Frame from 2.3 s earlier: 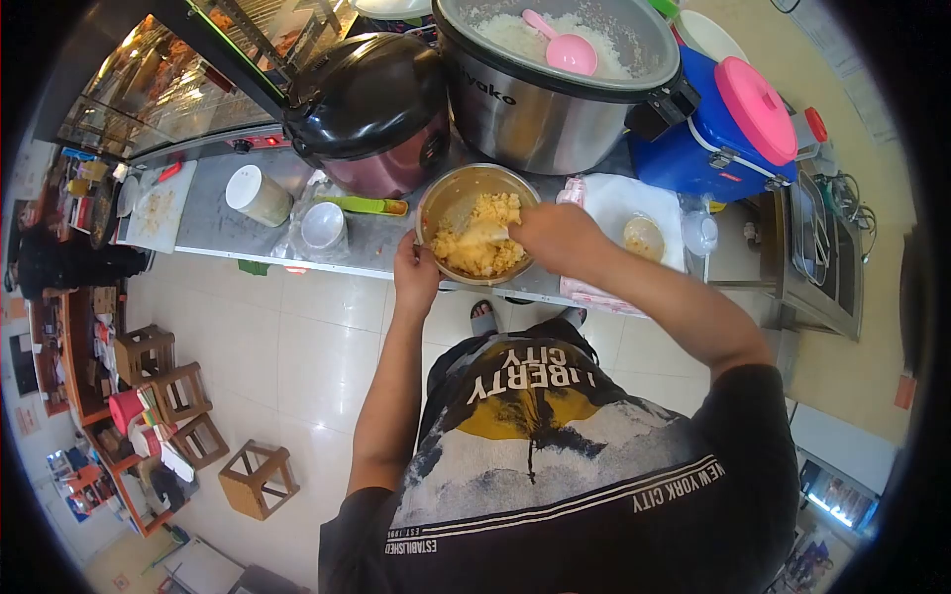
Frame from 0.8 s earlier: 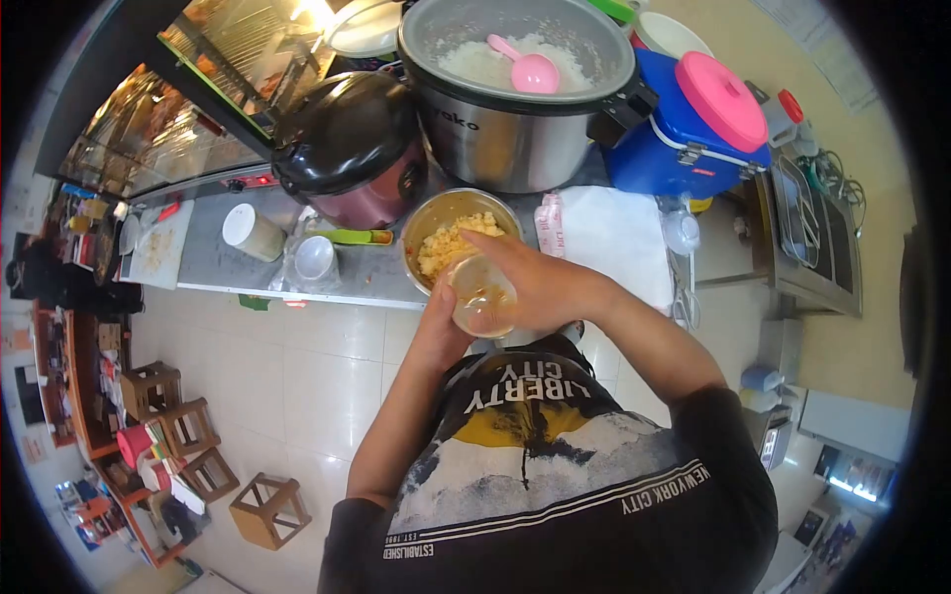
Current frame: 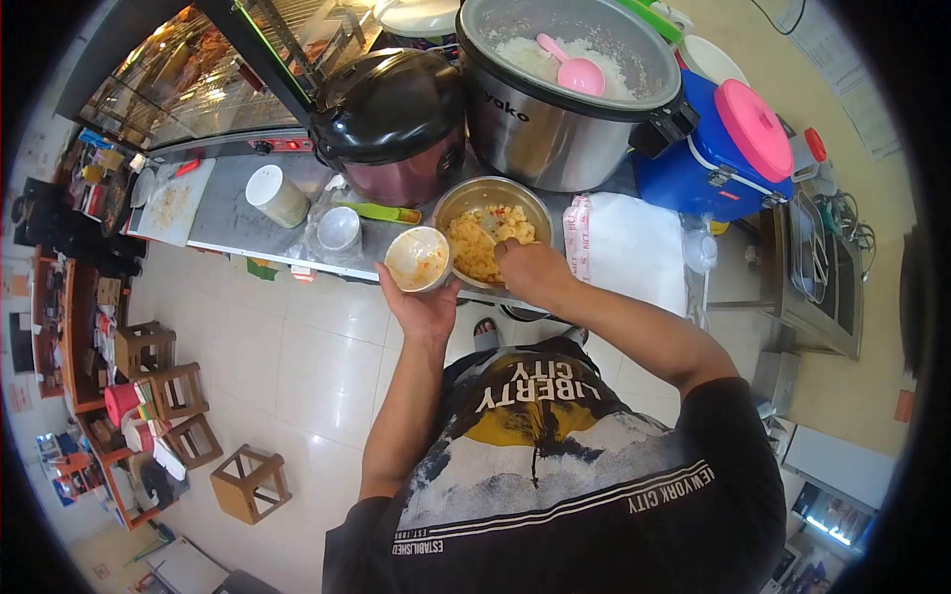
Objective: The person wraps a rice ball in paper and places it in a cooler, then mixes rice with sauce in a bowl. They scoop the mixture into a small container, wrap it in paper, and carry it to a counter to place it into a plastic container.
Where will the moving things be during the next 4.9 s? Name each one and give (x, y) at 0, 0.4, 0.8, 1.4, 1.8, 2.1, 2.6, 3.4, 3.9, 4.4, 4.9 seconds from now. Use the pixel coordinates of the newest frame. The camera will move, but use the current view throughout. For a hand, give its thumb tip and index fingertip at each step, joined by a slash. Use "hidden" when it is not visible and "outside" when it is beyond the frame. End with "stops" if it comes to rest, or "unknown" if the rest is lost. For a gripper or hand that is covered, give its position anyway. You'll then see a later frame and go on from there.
small clear plastic cup: (418, 260) (435, 252) (412, 259) (477, 223) (432, 259) (433, 259) (488, 218) (491, 219) (461, 209) (476, 220) (474, 215)
cream plastic rice paddle: (489, 235) (496, 257) (504, 243) (485, 220) (507, 254) (505, 254) (493, 220) (500, 213) (524, 209) (483, 221) (478, 228)
left hand: (375, 265)/(413, 237) (381, 257)/(425, 225) (370, 257)/(389, 237) (427, 208)/(473, 199) (378, 259)/(421, 237) (382, 259)/(423, 237) (452, 200)/(456, 199) (436, 194)/(476, 190) (409, 199)/(441, 178) (418, 206)/(463, 186) (410, 214)/(459, 191)
right hand: (513, 266)/(511, 257) (523, 267)/(516, 265) (539, 243)/(532, 242) (544, 250)/(528, 224) (548, 272)/(545, 269) (537, 250)/(533, 254) (534, 267)/(526, 243) (544, 231)/(544, 236) (573, 232)/(571, 226) (533, 238)/(534, 248) (532, 234)/(535, 239)

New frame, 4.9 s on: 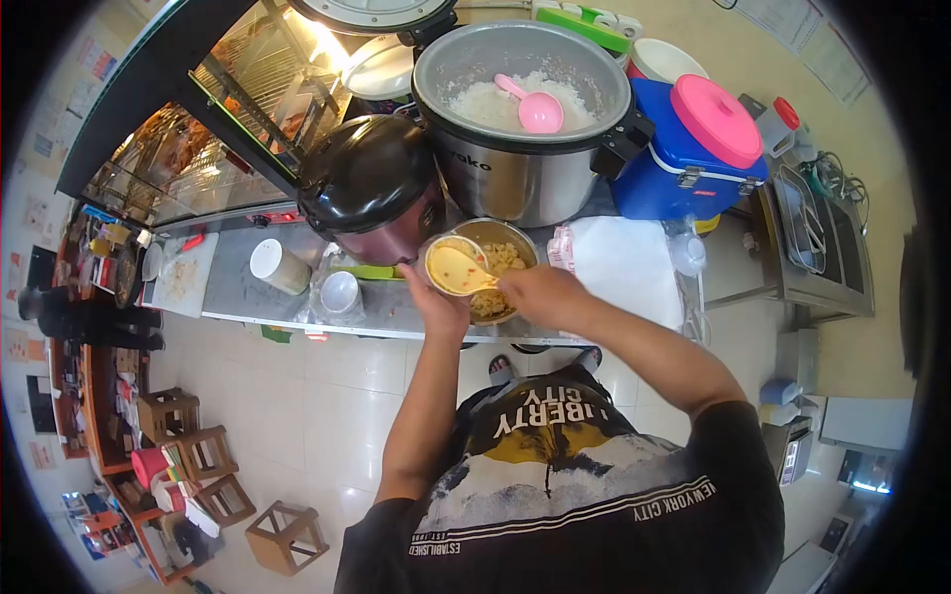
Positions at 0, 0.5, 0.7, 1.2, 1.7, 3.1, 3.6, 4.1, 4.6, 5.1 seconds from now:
small clear plastic cup: (455, 267) (536, 290) (634, 296) (628, 275) (683, 282) stops
cream plastic rice paddle: (467, 275) (503, 262) stops
white paper wrapper: (624, 270) (624, 270) (624, 270) (624, 270) (624, 270) (607, 283) (611, 283) (626, 291) (612, 296) (614, 295)
molded yellow rice ball: (453, 269) (550, 283) (653, 283) (643, 266) (634, 273) (634, 273) (628, 281) (623, 288) stops
left hand: (397, 274)/(440, 246) (492, 271)/(523, 251) (608, 295)/(603, 279) (594, 325)/(593, 313) (586, 314)/(588, 308) (619, 341)/(619, 306) (629, 327)/(618, 292) (615, 312)/(618, 285) (587, 299)/(584, 289) (590, 293)/(586, 290)
right hand: (507, 277)/(513, 280) (559, 260)/(533, 261) (658, 264)/(630, 262) (636, 257)/(650, 230) (677, 289)/(695, 265) (615, 264)/(608, 242) (628, 285)/(624, 283) (644, 321)/(638, 301) (635, 305)/(634, 291) (638, 292)/(639, 289)

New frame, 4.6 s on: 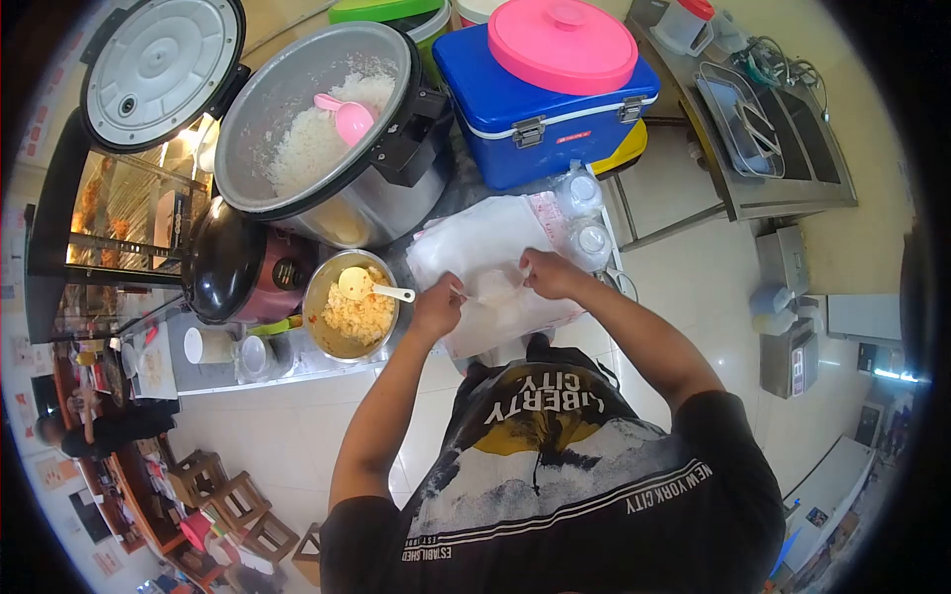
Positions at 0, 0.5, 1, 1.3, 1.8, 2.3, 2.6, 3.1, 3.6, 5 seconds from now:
white paper wrapper: (495, 287) (493, 286) (486, 285) (476, 281) (410, 417) (292, 491) (303, 475) (295, 387) hidden (294, 347)
molded yellow rice ball: (495, 287) (494, 286) (490, 286) (482, 278) (424, 406) (305, 481) (318, 472) (304, 382) hidden (302, 341)
left hand: (464, 299)/(461, 288) (468, 291)/(464, 288) (496, 301)/(475, 304) (465, 255)/(483, 266) (445, 402)/(444, 383) (300, 468)/(311, 464) (324, 463)/(332, 466) (304, 377)/(305, 374) (302, 359)/(296, 352) (296, 336)/(304, 337)
right hand: (527, 286)/(525, 270) (522, 275)/(524, 270) (521, 299)/(521, 287) (498, 297)/(498, 276) (425, 387)/(431, 377) (319, 429)/(333, 425) (304, 383)/(313, 379) (296, 352)/(300, 347) (288, 345)/(289, 342) (286, 343)/(290, 341)

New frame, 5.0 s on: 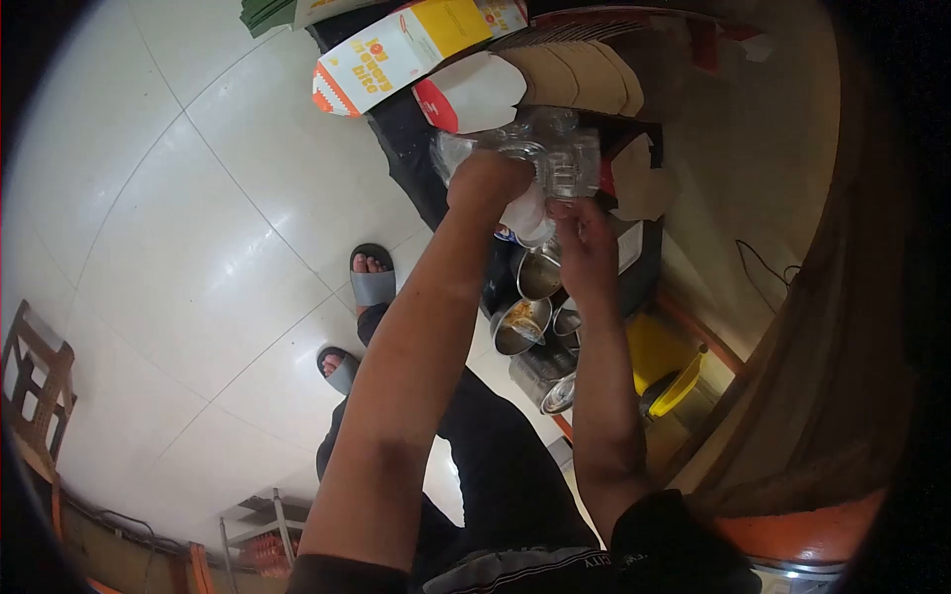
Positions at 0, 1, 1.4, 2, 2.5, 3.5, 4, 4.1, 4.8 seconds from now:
white paper wrapper: (522, 208) outside hidden hidden hidden hidden hidden hidden hidden
molded yellow rice ball: (522, 208) outside hidden hidden hidden hidden hidden hidden hidden
clear plastic clamshell container: (538, 166) outside hidden hidden hidden hidden hidden hidden hidden
left hand: (518, 167)/(498, 172) outside/(316, 592) unknown
right hand: (558, 210)/(554, 208) outside unknown

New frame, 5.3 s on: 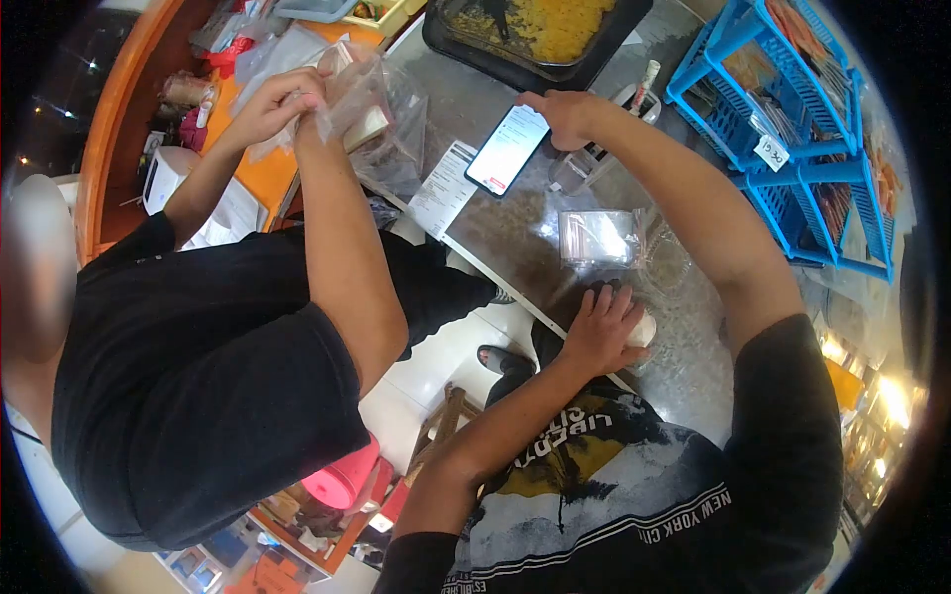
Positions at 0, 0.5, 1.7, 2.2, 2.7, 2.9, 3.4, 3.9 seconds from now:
white paper wrapper: (640, 328) (640, 333) (640, 333) (640, 333) (603, 323) (578, 293) stops
molded yellow rice ball: (640, 328) (640, 333) (640, 333) (640, 333) (603, 323) (578, 293) stops
clear plastic clamshell container: (642, 290) (642, 290) (642, 290) (656, 300) (639, 277) (592, 278) stops
left hand: (644, 352)/(637, 305) (644, 355)/(644, 306) (616, 375)/(654, 311) (563, 371)/(549, 341) (448, 432)/(434, 441) (446, 411)/(435, 412) (432, 437)/(427, 426) (537, 365)/(548, 352)
right hand: (564, 137)/(519, 101) (505, 50)/(449, 7) (547, 138)/(521, 121) (670, 280)/(661, 269) (621, 338)/(622, 328) (633, 356)/(630, 348) (659, 413)/(693, 393) (660, 412)/(693, 392)

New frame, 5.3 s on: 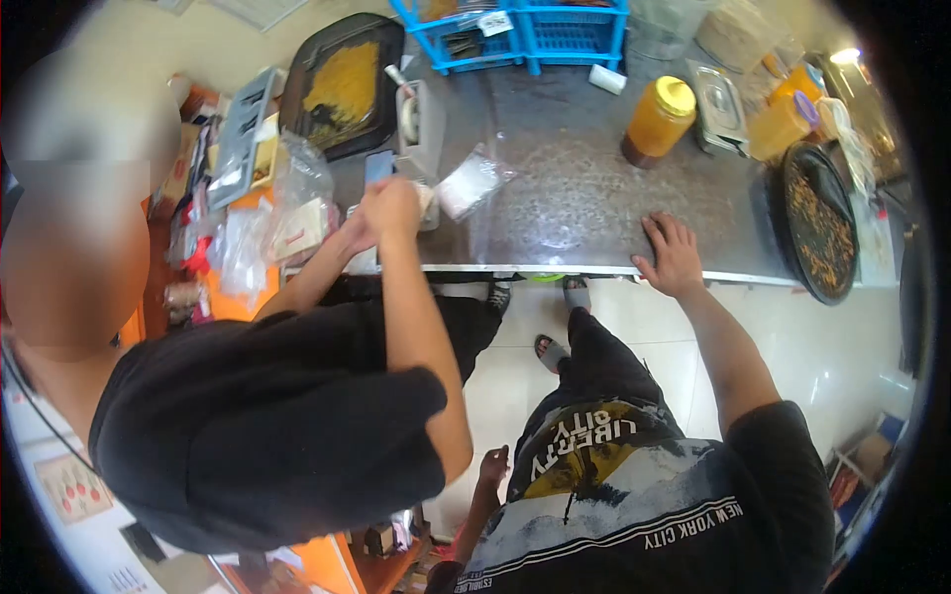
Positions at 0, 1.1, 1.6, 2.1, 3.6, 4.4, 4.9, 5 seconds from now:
left hand: (507, 444)/(504, 450) (749, 358)/(735, 359) (807, 338)/(795, 330) (883, 325)/(876, 318) unknown
right hand: (639, 257)/(648, 220) (786, 464)/(786, 462) (803, 470)/(794, 471) (832, 440)/(824, 447) unknown

